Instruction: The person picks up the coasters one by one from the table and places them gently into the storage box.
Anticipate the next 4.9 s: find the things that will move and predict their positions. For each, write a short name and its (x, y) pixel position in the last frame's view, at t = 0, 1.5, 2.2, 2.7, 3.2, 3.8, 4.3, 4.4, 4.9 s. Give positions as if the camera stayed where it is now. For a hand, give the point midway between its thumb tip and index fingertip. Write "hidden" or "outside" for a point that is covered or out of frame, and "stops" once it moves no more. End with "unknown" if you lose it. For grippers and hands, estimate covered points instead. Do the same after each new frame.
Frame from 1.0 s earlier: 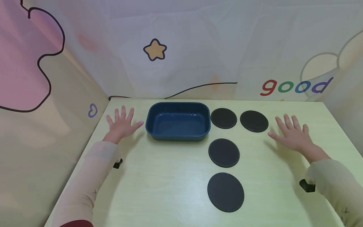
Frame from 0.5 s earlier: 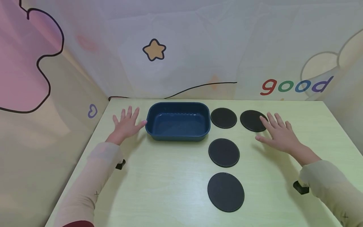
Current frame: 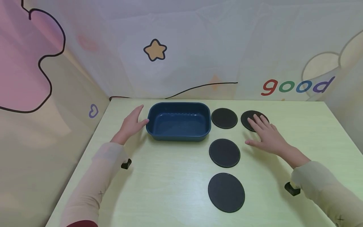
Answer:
round black coaster: (225, 153) (225, 153) (225, 153) (224, 153) (225, 153) (225, 153) (220, 153) (218, 149) (204, 135)
right hand: (244, 130) (231, 137) (229, 141) (230, 142) (231, 141) (232, 141) (227, 140) (225, 137) (215, 126)

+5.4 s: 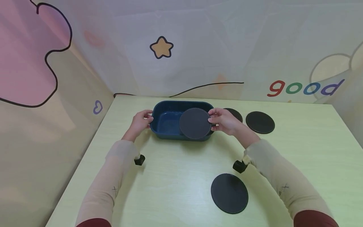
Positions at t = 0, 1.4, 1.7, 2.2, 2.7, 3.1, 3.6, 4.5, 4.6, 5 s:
round black coaster: (195, 124) (182, 120) stops
right hand: (208, 117) (192, 115) (194, 115) (197, 121) (205, 130) (209, 140) (215, 153) (221, 169) (221, 169) (223, 171)

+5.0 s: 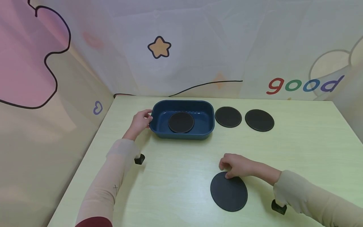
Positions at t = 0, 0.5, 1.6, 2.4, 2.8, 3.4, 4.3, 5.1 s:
round black coaster: (229, 192) (229, 192) (232, 186) (215, 163) (203, 149) (190, 129) (182, 118) (181, 119)
right hand: (223, 169) (224, 170) (230, 164) (220, 146) (212, 134) (202, 120) (195, 113) (192, 115)

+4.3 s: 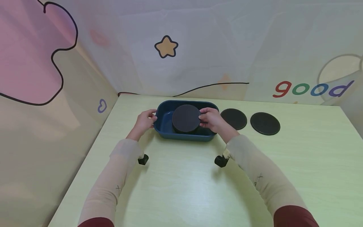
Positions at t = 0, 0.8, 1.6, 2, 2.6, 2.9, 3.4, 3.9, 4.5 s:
right hand: (200, 114) (197, 116) (198, 119) (198, 117) (211, 109) (221, 109) (226, 111) (228, 114) (231, 115)

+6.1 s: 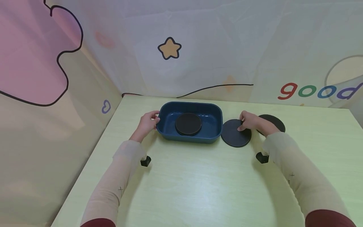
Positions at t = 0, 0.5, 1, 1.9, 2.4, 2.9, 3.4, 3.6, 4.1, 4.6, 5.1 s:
round black coaster: (236, 133) (237, 133) (239, 132) (240, 115) (223, 114) (209, 113) (197, 117) (194, 117) (188, 119) (188, 121) (188, 123)
right hand: (237, 124) (240, 122) (242, 121) (247, 107) (232, 107) (219, 107) (208, 111) (205, 111) (199, 114) (200, 116) (201, 118)

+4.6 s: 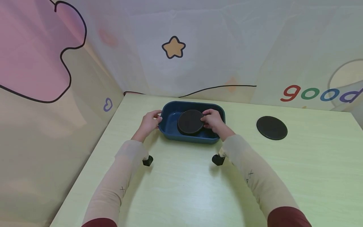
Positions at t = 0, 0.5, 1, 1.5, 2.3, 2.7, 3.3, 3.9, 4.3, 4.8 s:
round black coaster: (272, 127) (272, 127) (272, 127) (272, 127) (272, 127) (272, 127) (272, 127) (272, 128) (270, 129) (265, 134)
right hand: (202, 116) (203, 118) (205, 116) (219, 113) (242, 115) (249, 116) (259, 119) (265, 121) (268, 122) (265, 127)

